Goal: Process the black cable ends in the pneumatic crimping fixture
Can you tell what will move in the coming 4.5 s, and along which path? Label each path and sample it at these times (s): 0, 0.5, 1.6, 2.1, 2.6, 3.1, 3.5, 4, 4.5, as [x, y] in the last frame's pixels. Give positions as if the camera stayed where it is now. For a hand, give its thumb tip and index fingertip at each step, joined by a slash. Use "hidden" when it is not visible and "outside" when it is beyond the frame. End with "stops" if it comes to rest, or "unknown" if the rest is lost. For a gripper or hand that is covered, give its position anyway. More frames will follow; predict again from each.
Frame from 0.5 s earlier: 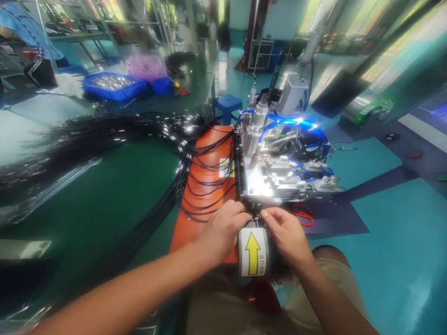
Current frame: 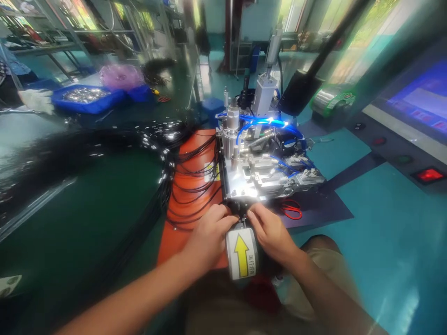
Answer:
black cable: [241, 220] [237, 218] [237, 217] [235, 218] [235, 217] [182, 220] [191, 224] stops
black cable: hidden hidden hidden hidden hidden hidden hidden [161, 204] [166, 232]
left hand: [229, 224]/[239, 222] [225, 221]/[233, 221] [220, 223]/[231, 222] [218, 223]/[230, 224] [216, 223]/[229, 223] [216, 226]/[219, 225] [149, 223]/[136, 226] [148, 223]/[151, 221] [172, 239]/[168, 231]
right hand: [250, 213]/[250, 222] [250, 213]/[251, 221] [250, 212]/[250, 221] [250, 213]/[251, 221] [250, 211]/[249, 219] [234, 278]/[228, 288] [231, 275]/[224, 280] [230, 276]/[226, 283] [232, 279]/[225, 282]

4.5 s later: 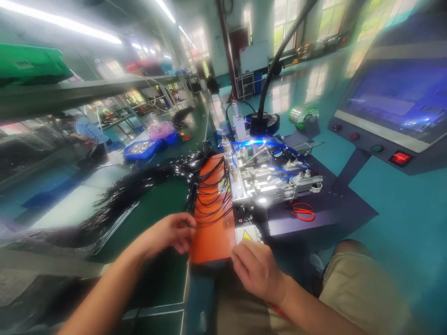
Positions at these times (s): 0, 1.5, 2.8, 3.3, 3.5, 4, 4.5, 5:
black cable: [193, 227] [260, 221] [259, 218] stops
left hand: [197, 231]/[195, 228] [255, 229]/[258, 222] [255, 226]/[255, 228] stops
right hand: [238, 257]/[234, 262] [260, 223]/[261, 221] [274, 224]/[268, 216] [273, 226]/[266, 217] [273, 226]/[266, 217] [273, 226]/[267, 218] [271, 225]/[267, 223] [266, 220]/[265, 222]

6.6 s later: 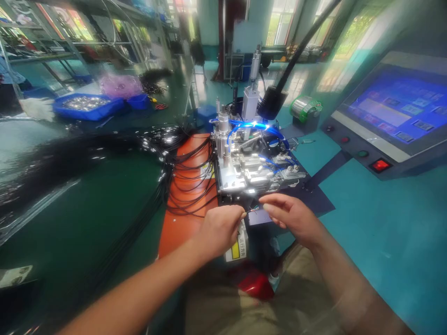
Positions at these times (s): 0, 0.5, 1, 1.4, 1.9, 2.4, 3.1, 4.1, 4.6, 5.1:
black cable: [246, 213] [248, 213] [248, 213] [249, 214] [246, 210] [242, 208] [238, 207] stops
left hand: [241, 219]/[242, 222] [241, 219]/[243, 221] [242, 219]/[242, 223] [240, 219]/[242, 224] [242, 217]/[240, 223] [237, 213]/[235, 218] [234, 213]/[230, 221] [234, 211]/[231, 217] [230, 209]/[231, 212] [230, 210]/[231, 213]
right hand: [266, 204]/[260, 201] [256, 214]/[252, 213] [256, 213]/[253, 215] [255, 214]/[254, 216] [252, 208]/[250, 213] [259, 203]/[253, 205] [248, 201]/[244, 208] [245, 203]/[246, 213] [249, 201]/[245, 208] [245, 205]/[242, 205]

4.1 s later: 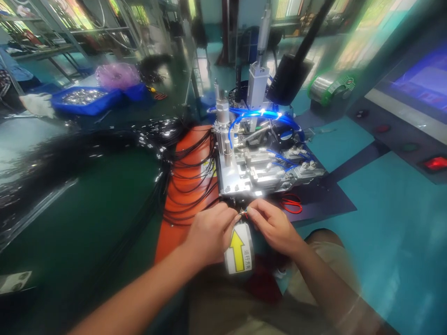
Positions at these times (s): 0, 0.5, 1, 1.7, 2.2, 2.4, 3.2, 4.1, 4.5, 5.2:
right hand: [250, 209]/[252, 220] [254, 207]/[250, 213] [250, 211]/[247, 209] [250, 210]/[247, 215] [250, 211]/[247, 215] [250, 211]/[247, 216] [250, 210]/[248, 215] [249, 210]/[247, 216] [251, 209]/[245, 208] [249, 208]/[246, 213]

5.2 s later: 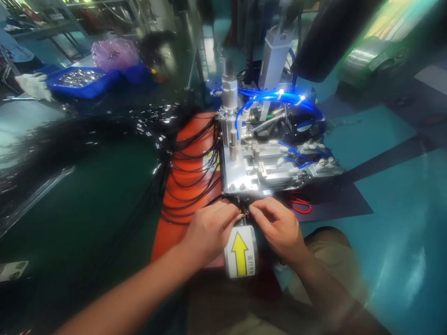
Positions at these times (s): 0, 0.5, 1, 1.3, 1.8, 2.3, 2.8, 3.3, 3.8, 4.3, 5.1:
left hand: [238, 216]/[237, 222] [238, 216]/[236, 223] [238, 216]/[236, 223] [238, 216]/[236, 223] [226, 216]/[234, 219] [225, 213]/[233, 219] stops
right hand: [255, 209]/[251, 213] [254, 208]/[251, 213] [254, 208]/[252, 215] [254, 210]/[252, 217] [253, 210]/[253, 218] [257, 211]/[253, 217] [252, 217]/[250, 222] [254, 216]/[253, 223] [254, 214]/[253, 221] [252, 214]/[244, 211] [255, 212]/[251, 218]

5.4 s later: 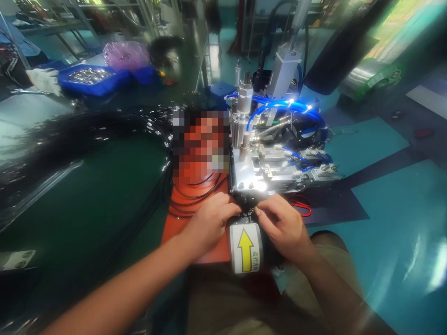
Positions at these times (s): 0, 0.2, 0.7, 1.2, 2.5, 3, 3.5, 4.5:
black cable: [245, 212] [244, 213] [245, 212] [244, 212] [243, 213] [236, 210] [194, 211] [194, 211]
left hand: [231, 211]/[241, 216] [232, 209]/[241, 216] [231, 210]/[240, 217] [230, 210]/[239, 217] [225, 215]/[236, 219] [227, 215]/[232, 217] [161, 183]/[163, 181] [201, 202]/[204, 200]
right hand: [261, 211]/[258, 215] [260, 211]/[258, 215] [259, 210]/[254, 213] [260, 209]/[256, 214] [257, 206]/[258, 216] [266, 206]/[264, 216] [229, 276]/[225, 284] [227, 290]/[212, 257]

